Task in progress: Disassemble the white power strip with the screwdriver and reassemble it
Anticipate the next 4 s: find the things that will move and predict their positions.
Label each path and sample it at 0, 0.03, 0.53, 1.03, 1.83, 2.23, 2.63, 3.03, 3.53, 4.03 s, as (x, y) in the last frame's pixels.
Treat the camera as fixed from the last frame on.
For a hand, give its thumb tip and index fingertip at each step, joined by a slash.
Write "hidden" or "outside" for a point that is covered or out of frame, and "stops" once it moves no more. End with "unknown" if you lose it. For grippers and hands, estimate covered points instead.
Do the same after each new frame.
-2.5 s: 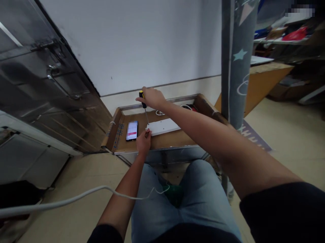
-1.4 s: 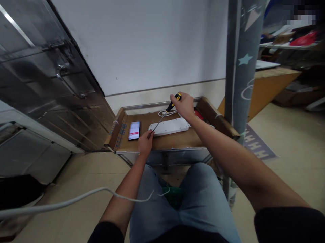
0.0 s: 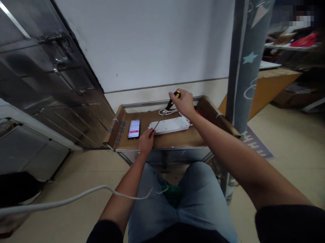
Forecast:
black and yellow screwdriver: (167, 109) (167, 109) (169, 109) (170, 109) (170, 111) (171, 110) (170, 111) (161, 111) (149, 115) (146, 115)
right hand: (170, 93)/(176, 100) (170, 93)/(176, 100) (173, 93)/(178, 100) (175, 93)/(180, 101) (173, 103)/(175, 99) (174, 103)/(178, 99) (173, 104)/(176, 99) (162, 105)/(162, 99) (139, 108)/(142, 102) (137, 105)/(138, 103)

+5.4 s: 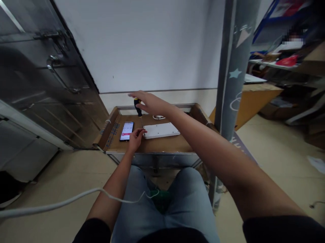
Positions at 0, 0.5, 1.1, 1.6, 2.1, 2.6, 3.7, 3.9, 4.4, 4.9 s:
left hand: (144, 130)/(145, 131) (146, 131)/(146, 130) (147, 132)/(145, 131) (146, 132)/(145, 132) (146, 132)/(145, 132) (147, 133)/(145, 133) (147, 132)/(144, 134) (147, 133)/(145, 134) (151, 138)/(145, 126) (152, 139)/(145, 127)
right hand: (138, 106)/(129, 99) (133, 108)/(135, 101) (133, 107)/(143, 104) (137, 110)/(145, 105) (135, 109)/(145, 105) (135, 108)/(143, 104) (136, 110)/(141, 103) (144, 111)/(140, 106) (143, 111)/(142, 104) (141, 111)/(141, 104)

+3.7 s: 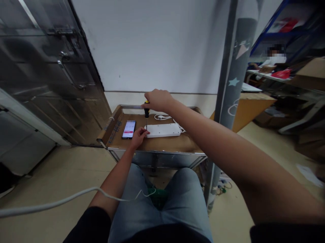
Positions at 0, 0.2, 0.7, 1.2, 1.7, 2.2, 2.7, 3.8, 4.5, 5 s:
left hand: (149, 131)/(146, 132) (149, 131)/(147, 133) (153, 137)/(147, 125) stops
right hand: (142, 108)/(146, 102) (149, 110)/(145, 105) (149, 110)/(147, 103) (146, 110)/(147, 103) (149, 110)/(147, 105) (146, 109)/(148, 103) (151, 112)/(147, 106) (148, 115)/(149, 107) (145, 111)/(149, 110) unknown

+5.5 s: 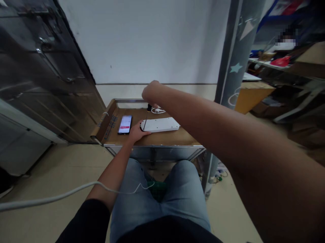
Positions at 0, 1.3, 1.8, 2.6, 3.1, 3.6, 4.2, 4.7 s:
black and yellow screwdriver: (149, 109) (144, 109) (141, 106) (155, 95) (187, 102) (193, 100) (191, 96) (194, 98)
right hand: (140, 106)/(145, 99) (137, 99)/(136, 96) (135, 99)/(133, 97) (153, 82)/(154, 88) (198, 84)/(191, 93) (204, 81)/(196, 91) stops

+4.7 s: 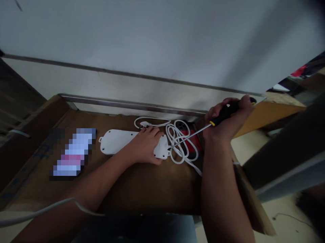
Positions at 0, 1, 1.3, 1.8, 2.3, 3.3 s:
black and yellow screwdriver: (216, 122) (210, 124) (215, 130) (200, 125) (189, 125) (193, 130)
left hand: (161, 160)/(162, 138) (162, 154)/(165, 129) (163, 155)/(166, 129) (166, 158)/(170, 132) (175, 157)/(180, 147) (175, 160)/(179, 158)
right hand: (248, 93)/(226, 104) (239, 94)/(226, 107) (245, 100)/(227, 112) (201, 105)/(206, 109) (191, 121)/(190, 114) (181, 137)/(187, 123)

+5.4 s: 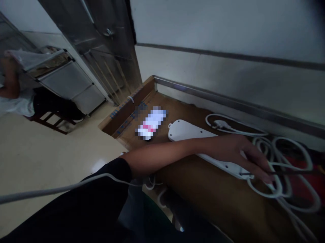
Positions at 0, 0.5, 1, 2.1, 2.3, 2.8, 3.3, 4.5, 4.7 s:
left hand: (267, 187)/(272, 185) (280, 187)/(269, 177) (267, 180)/(272, 182) (272, 188)/(259, 177) (275, 190)/(256, 175) (284, 183)/(286, 184) (277, 186)/(277, 180) (277, 188)/(282, 189) (277, 187)/(275, 183)

